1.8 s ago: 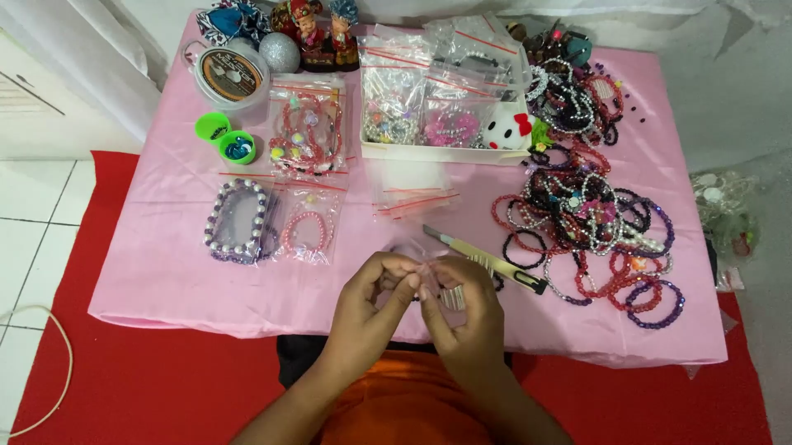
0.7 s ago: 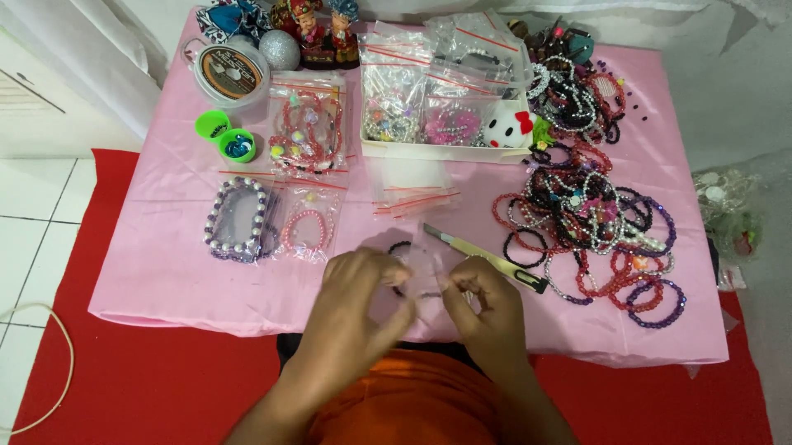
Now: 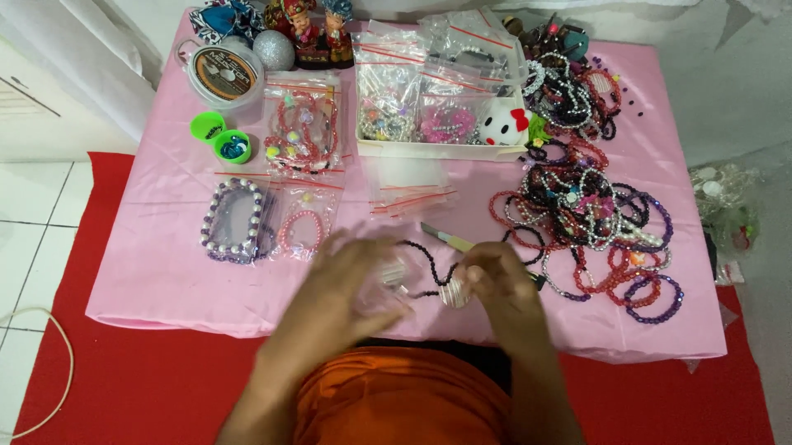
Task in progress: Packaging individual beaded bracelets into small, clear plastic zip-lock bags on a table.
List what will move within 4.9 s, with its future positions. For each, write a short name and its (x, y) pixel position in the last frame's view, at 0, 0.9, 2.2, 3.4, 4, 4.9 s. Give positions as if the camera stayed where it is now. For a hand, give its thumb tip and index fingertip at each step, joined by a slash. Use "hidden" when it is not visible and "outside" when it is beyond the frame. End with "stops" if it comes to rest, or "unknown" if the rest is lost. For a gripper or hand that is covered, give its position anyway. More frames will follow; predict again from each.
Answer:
small clear zip-lock bag: (386, 279) (397, 265) (395, 281) (405, 281) (408, 309) (414, 308)
black beaded bracelet with striped discs: (429, 277) (461, 253) (485, 297) (448, 281) (427, 248) (429, 256)
left hand: (408, 322)/(413, 246) (418, 272)/(403, 218) (397, 264)/(404, 257) (439, 273)/(421, 250) (418, 256)/(423, 243) (419, 269)/(416, 263)
right hand: (470, 274)/(465, 264) (490, 241)/(476, 237) (502, 282)/(486, 261) (459, 259)/(452, 254) (451, 276)/(426, 240) (449, 260)/(443, 262)

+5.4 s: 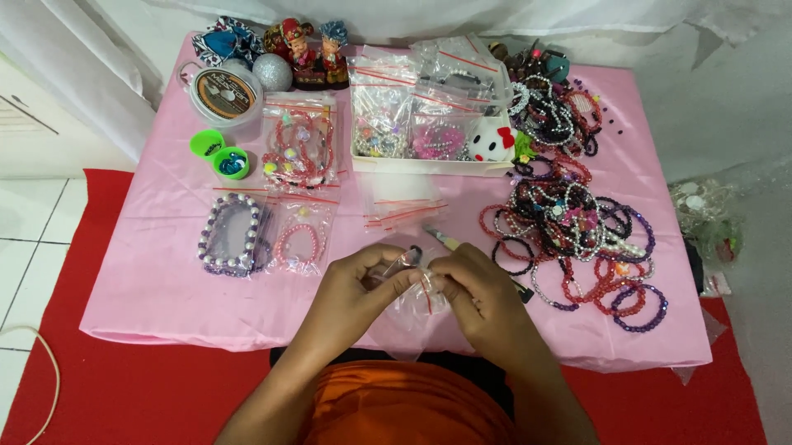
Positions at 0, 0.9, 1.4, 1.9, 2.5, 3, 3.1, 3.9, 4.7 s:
small clear zip-lock bag: (413, 303) (385, 312) (377, 314) (387, 316) (378, 320) (398, 306) (390, 311) (420, 299) (379, 308)
black beaded bracelet with striped discs: (420, 272) (404, 302) (420, 274) (424, 284) (423, 295) (404, 281) (404, 281) (418, 291) (399, 271)
left hand: (416, 275)/(417, 263) (399, 272)/(407, 258) (393, 277)/(401, 263) (399, 281)/(405, 269) (396, 282)/(402, 265) (408, 279)/(411, 265) (404, 268)/(408, 254) (432, 323)/(427, 266) (380, 291)/(381, 262)
right hand: (437, 279)/(430, 280) (420, 268)/(387, 255) (453, 267)/(441, 258) (453, 280)/(448, 287) (453, 286)/(451, 297) (420, 283)/(418, 277) (420, 286)/(423, 267) (439, 274)/(441, 293) (440, 300)/(432, 273)

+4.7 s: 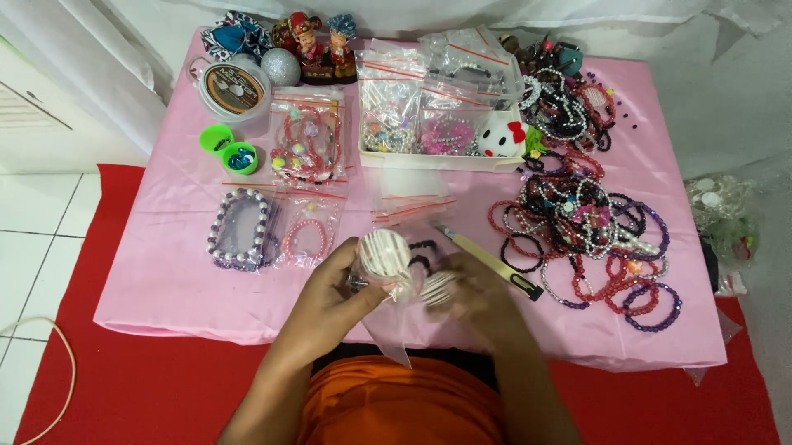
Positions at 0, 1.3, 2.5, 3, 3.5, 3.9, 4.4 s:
small clear zip-lock bag: (387, 303) (433, 284) (429, 279) (427, 275) (417, 277) (418, 275) (438, 287)
black beaded bracelet with striped discs: (407, 266) (474, 245) (432, 255) (432, 254) (416, 273) (416, 275) (435, 287)
left hand: (388, 285)/(390, 257) (430, 281)/(434, 259) (419, 266)/(414, 254) (409, 265)/(402, 261) (400, 260)/(393, 265) (401, 259)/(396, 262) (421, 267)/(417, 266)
right hand: (449, 296)/(440, 268) (486, 223)/(478, 214) (458, 252)/(449, 234) (464, 247)/(457, 237) (449, 277)/(431, 235) (444, 285)/(432, 244) (463, 272)/(452, 260)

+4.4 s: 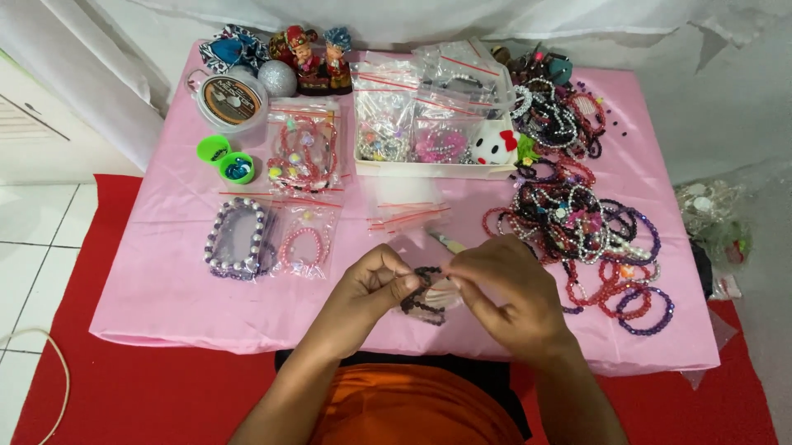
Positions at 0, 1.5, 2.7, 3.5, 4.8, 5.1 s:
small clear zip-lock bag: (432, 294) (437, 261) (427, 270) (416, 282) (419, 294) (420, 304)
black beaded bracelet with striped discs: (429, 294) (434, 272) (427, 275) (410, 294) (419, 299) (420, 308)
left hand: (415, 275)/(411, 274) (437, 300)/(440, 264) (402, 296)/(401, 253) (414, 296)/(417, 260) (421, 282)/(421, 283) (412, 291)/(414, 290)
right hand: (456, 279)/(445, 268) (487, 238)/(480, 230) (465, 264)/(476, 243) (447, 285)/(433, 277) (423, 287)/(420, 278) (428, 299)/(425, 304)

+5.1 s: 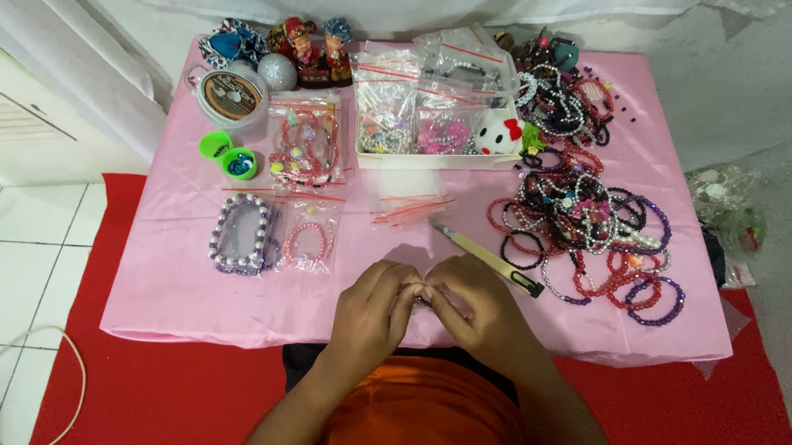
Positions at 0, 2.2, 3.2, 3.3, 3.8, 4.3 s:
small clear zip-lock bag: (421, 297) (446, 260) (393, 266) (395, 267) (356, 249) (356, 257)
black beaded bracelet with striped discs: (421, 300) (435, 272) (393, 272) (394, 271) (355, 251) (357, 257)
left hand: (413, 284)/(415, 283) outside (392, 301)/(367, 249) (391, 301)/(377, 264) (348, 271)/(330, 237) (394, 306)/(367, 259)
right hand: (429, 291)/(427, 296) (440, 281)/(439, 259) (410, 302)/(412, 287) (407, 300)/(414, 309) (439, 277)/(435, 269) (440, 278)/(434, 274)

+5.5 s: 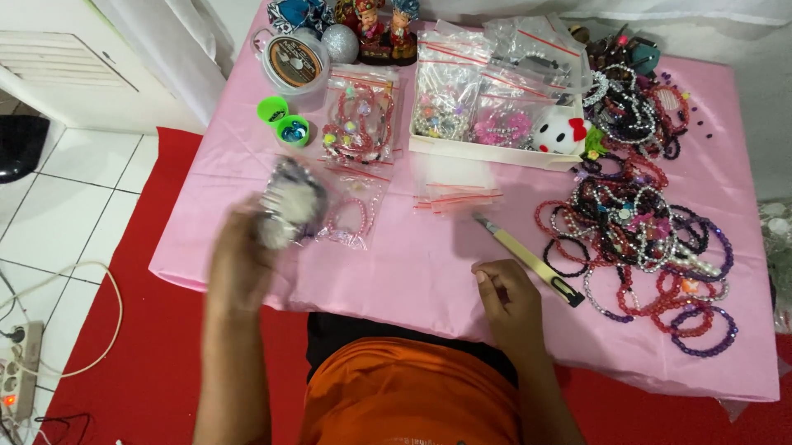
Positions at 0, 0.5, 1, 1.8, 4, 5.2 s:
small clear zip-lock bag: (291, 201) (240, 176) (259, 175) (255, 186) stops
black beaded bracelet with striped discs: (291, 204) (241, 172) (259, 174) (254, 188) stops
small clear zip-lock bag: hidden hidden hidden (445, 188) (497, 223) (531, 276)
left hand: (253, 200)/(261, 194) (232, 188)/(241, 176) (272, 214)/(265, 181) (463, 268)/(467, 257) unknown
right hand: (482, 269)/(476, 277) (480, 270)/(472, 273) (481, 272)/(474, 272) (454, 204)/(457, 186) (523, 222)/(519, 220) (537, 278)/(545, 277)

